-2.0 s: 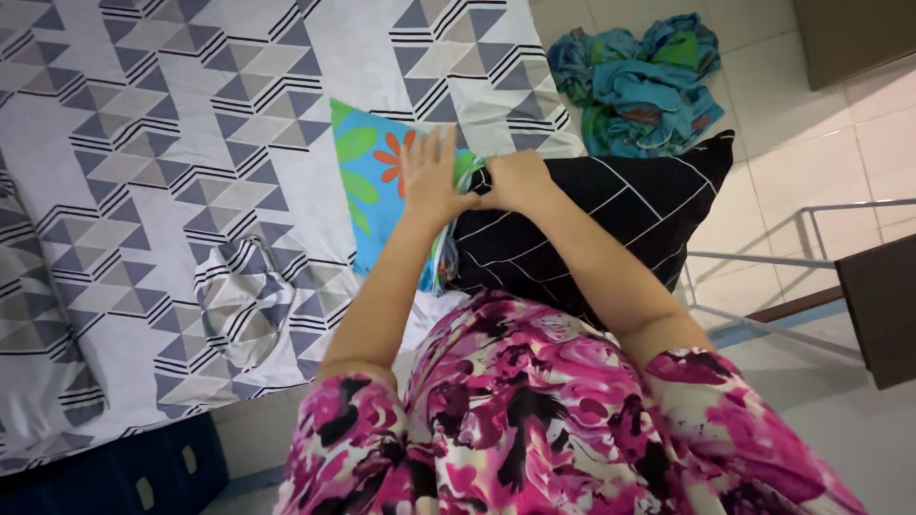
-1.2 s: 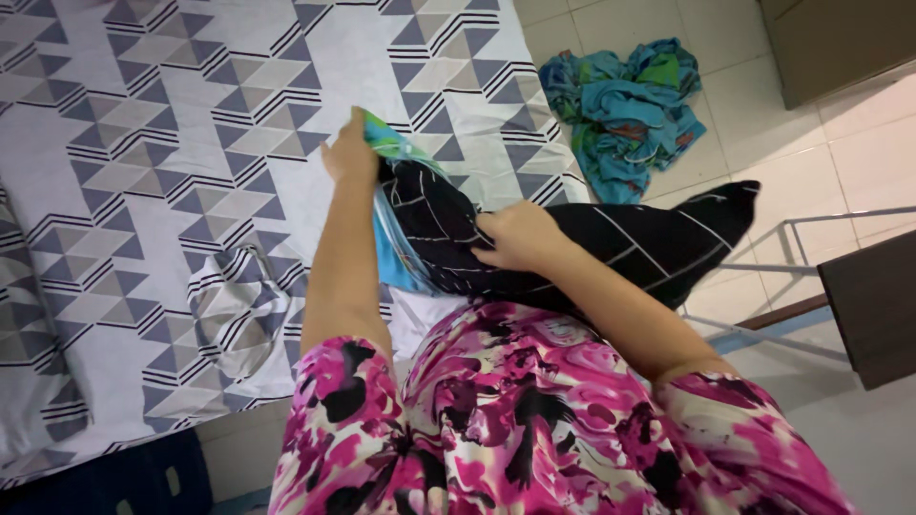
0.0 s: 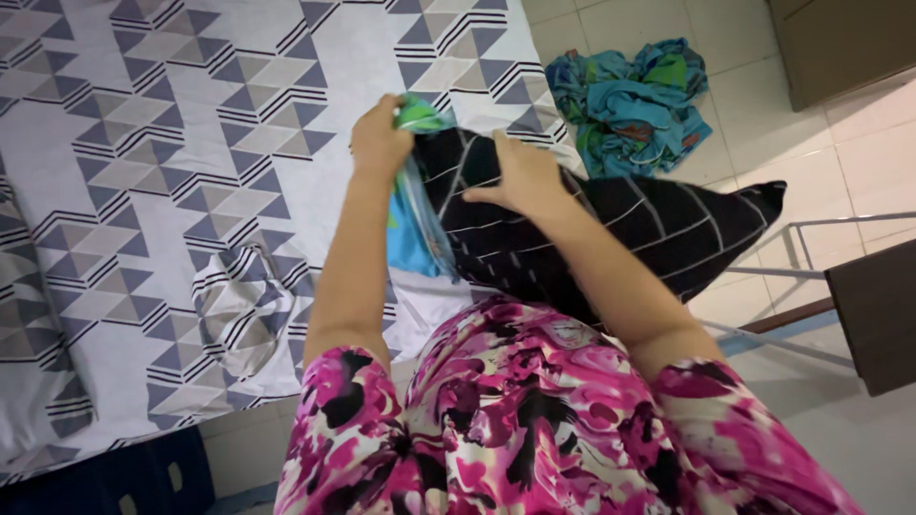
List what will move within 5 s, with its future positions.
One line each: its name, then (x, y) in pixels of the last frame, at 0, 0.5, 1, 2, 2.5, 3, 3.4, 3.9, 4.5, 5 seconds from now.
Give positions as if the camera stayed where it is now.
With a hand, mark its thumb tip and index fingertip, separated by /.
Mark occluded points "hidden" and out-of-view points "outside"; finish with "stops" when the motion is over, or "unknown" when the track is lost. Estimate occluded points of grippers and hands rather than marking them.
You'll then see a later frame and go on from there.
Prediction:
blue floral pillowcase: (412, 193) (391, 220) (383, 213) (370, 257) (380, 190) (503, 164) (525, 198) (568, 181) (508, 195) (519, 198)
black pillow with white lines: (572, 236) (558, 247) (542, 206) (531, 212) (560, 254) stops
left hand: (401, 126)/(402, 100) (354, 150)/(348, 147) (321, 164)/(325, 163) (328, 223)/(323, 227) (350, 126)/(364, 128) (429, 132)/(417, 111) (527, 162)/(513, 152) (455, 195)/(448, 199) (419, 143)/(453, 139) (449, 191)/(449, 148)
right hand: (469, 197)/(499, 138) (458, 229)/(471, 195) (526, 154)/(555, 112) (516, 245)/(522, 212) (477, 206)/(479, 166) (576, 154)/(575, 152) (540, 183)/(544, 147) (703, 146)/(684, 132) (595, 198)/(593, 183) (607, 199)/(608, 194)

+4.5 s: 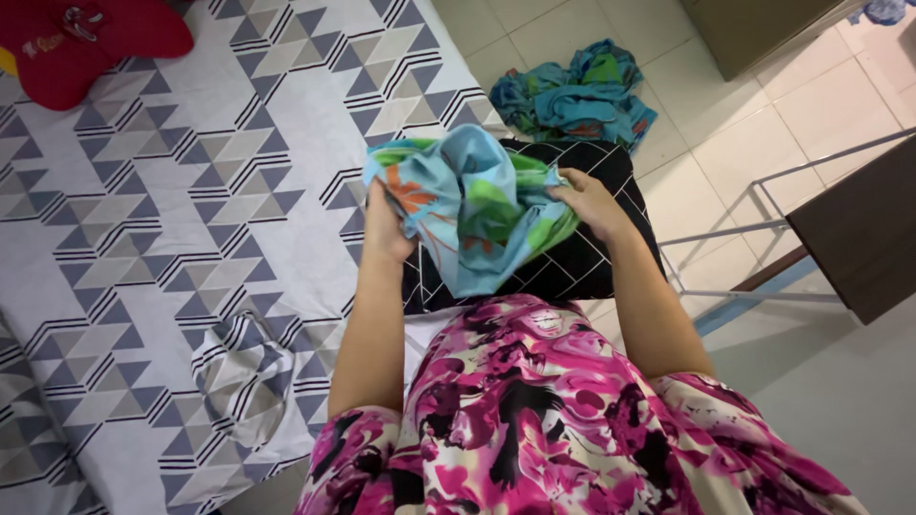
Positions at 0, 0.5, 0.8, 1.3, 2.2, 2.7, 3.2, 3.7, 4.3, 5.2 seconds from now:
blue floral pillowcase: (472, 207) (482, 209) (484, 191) (484, 140) (503, 173) (520, 170) (654, 139) (560, 193) (663, 206) outside
left hand: (379, 177)/(409, 167) (416, 216)/(407, 176) (347, 173)/(345, 159) (368, 194)/(375, 182) (380, 202)/(377, 207) (530, 198)/(495, 117) (405, 173)/(410, 164) (424, 160)/(436, 157) (579, 197)/(590, 202) (884, 214)/(858, 191)
right hand: (554, 192)/(549, 179) (566, 191)/(566, 186) (644, 145)/(643, 131) (617, 198)/(618, 195) (627, 182)/(625, 166) (546, 167)/(539, 129) (890, 106)/(867, 62) (718, 170)/(708, 162) (818, 243)/(801, 226) outside

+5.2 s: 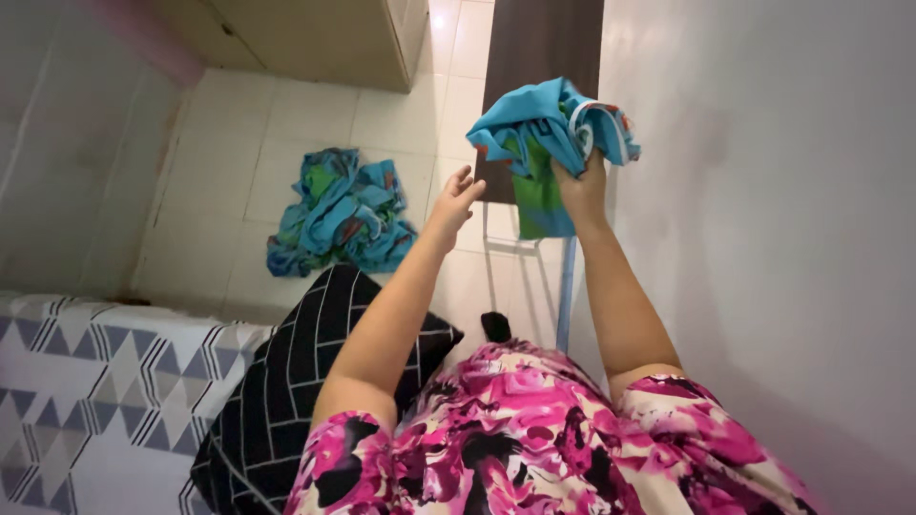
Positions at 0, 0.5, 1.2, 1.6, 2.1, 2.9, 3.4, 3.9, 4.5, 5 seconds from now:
blue floral pillowcase: (547, 143) (538, 157) (572, 149) stops
black pillow with white lines: (315, 379) (315, 379) (331, 397) (328, 392) (296, 409) (303, 433) (302, 437) (310, 422) stops
left hand: (480, 183)/(468, 167) (455, 203)/(449, 200) (267, 425)/(269, 418) outside outside (336, 445)/(306, 443) (363, 514)/outside outside outside outside
right hand: (555, 158)/(579, 130) (550, 170)/(560, 146) (362, 319)/(356, 306) (386, 321)/(420, 295) (346, 344)/(350, 326) (305, 362)/(314, 350) (344, 443)/(312, 426) outside outside outside

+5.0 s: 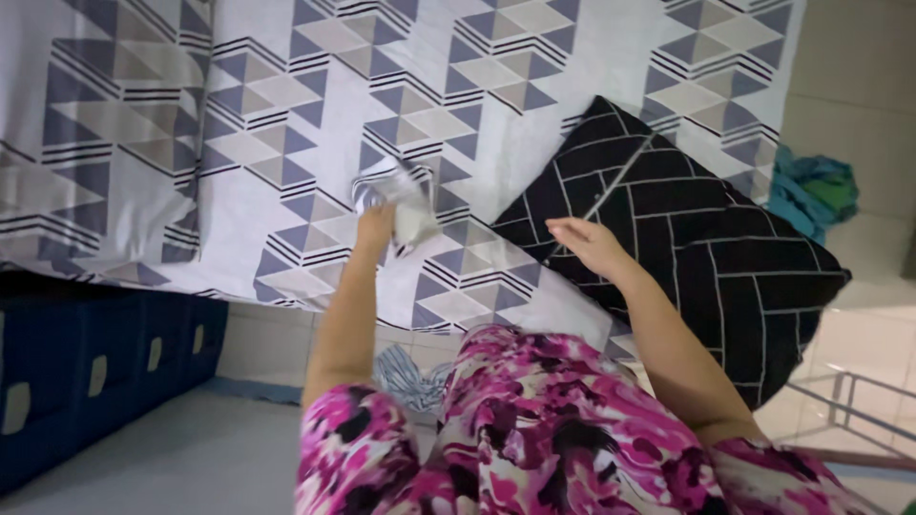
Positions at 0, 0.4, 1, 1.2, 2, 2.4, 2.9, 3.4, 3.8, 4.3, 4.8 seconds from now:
grey and white geometric pillowcase: (398, 205) (553, 228) (675, 228) (665, 233) (699, 237) (675, 218) (694, 259) (675, 282) (665, 289) (662, 291) (661, 282)
left hand: (393, 201)/(392, 207) (525, 203)/(526, 216) (640, 243)/(634, 221) (619, 212)/(628, 202) (667, 233)/(663, 242) (667, 237)/(663, 242) (655, 243)/(653, 234) (708, 239)/(707, 240) (710, 259)/(707, 259) (701, 256)/(701, 253) (677, 224)/(682, 230)
right hand: (557, 232)/(550, 224) (593, 261)/(615, 193) (771, 207)/(737, 189) (779, 219)/(736, 197) (785, 238)/(787, 206) (748, 255)/(813, 216) (798, 245)/(797, 236) (736, 269)/(737, 253) (743, 264)/(757, 250) (736, 257)/(734, 255) (780, 244)/(773, 248)

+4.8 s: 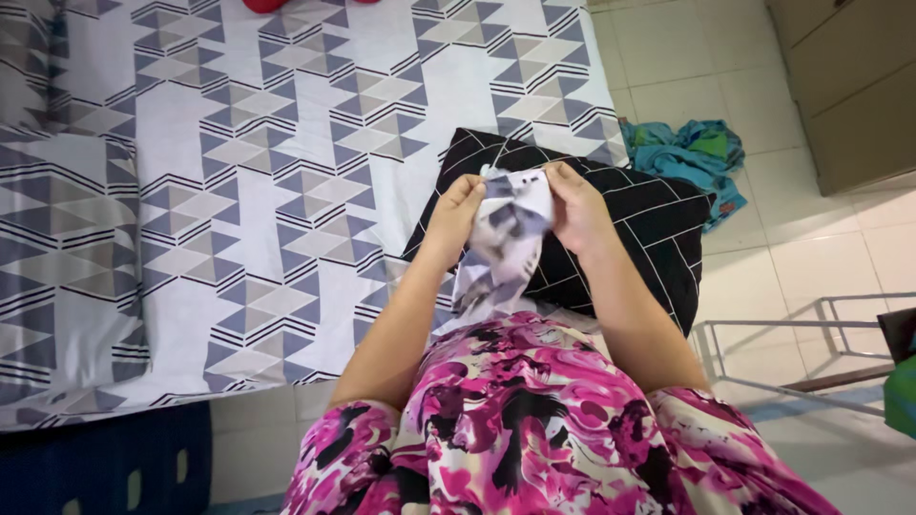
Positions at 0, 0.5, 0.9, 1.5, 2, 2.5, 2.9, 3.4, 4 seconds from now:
grey and white geometric pillowcase: (504, 240) (493, 250) (487, 190) (487, 106) (496, 203) (501, 214) (512, 221) (495, 167) (480, 107)
left hand: (482, 187)/(489, 190) (521, 186)/(513, 169) (358, 153)/(359, 149) (304, 108)/(241, 44) (429, 163)/(433, 139) (466, 184)/(472, 168) (474, 188)/(477, 172) (350, 142)/(368, 135) (305, 68)/(296, 18)
right hand: (554, 172)/(550, 176) (522, 197)/(521, 180) (603, 159)/(622, 145) (734, 62)/(771, 22) (531, 227)/(541, 154) (553, 176)/(541, 146) (556, 159)/(528, 133) (673, 154)/(663, 120) (715, 80)/(727, 31)

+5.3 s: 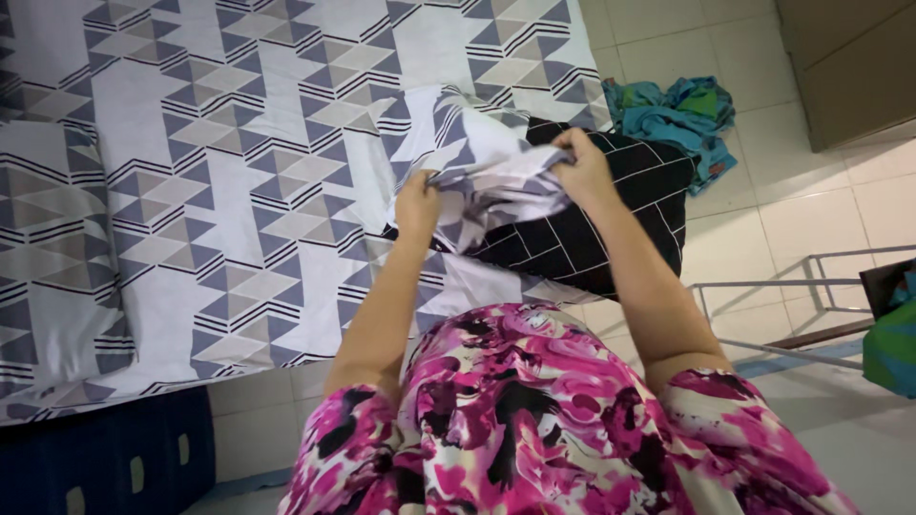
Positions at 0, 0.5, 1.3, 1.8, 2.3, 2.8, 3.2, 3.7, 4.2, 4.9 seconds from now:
grey and white geometric pillowcase: (472, 169) (467, 171) (466, 197) (458, 209) (457, 168) (474, 204) (475, 227) (502, 212) (509, 171) (475, 221)
left hand: (430, 187)/(433, 172) (435, 193)/(438, 182) (397, 205)/(393, 183) (380, 215)/(383, 198) (343, 176)/(328, 152) (390, 246)/(385, 228) (374, 225)/(371, 216) (409, 257)/(395, 233) (400, 237)/(390, 215) (410, 268)/(396, 271)
right hand: (546, 156)/(552, 143) (524, 158)/(519, 157) (531, 212)/(535, 194) (524, 238)/(524, 204) (573, 127)/(584, 128) (564, 235)/(560, 217) (562, 210)/(552, 199) (592, 135)/(580, 136) (595, 82)/(580, 83) (551, 189)/(547, 170)

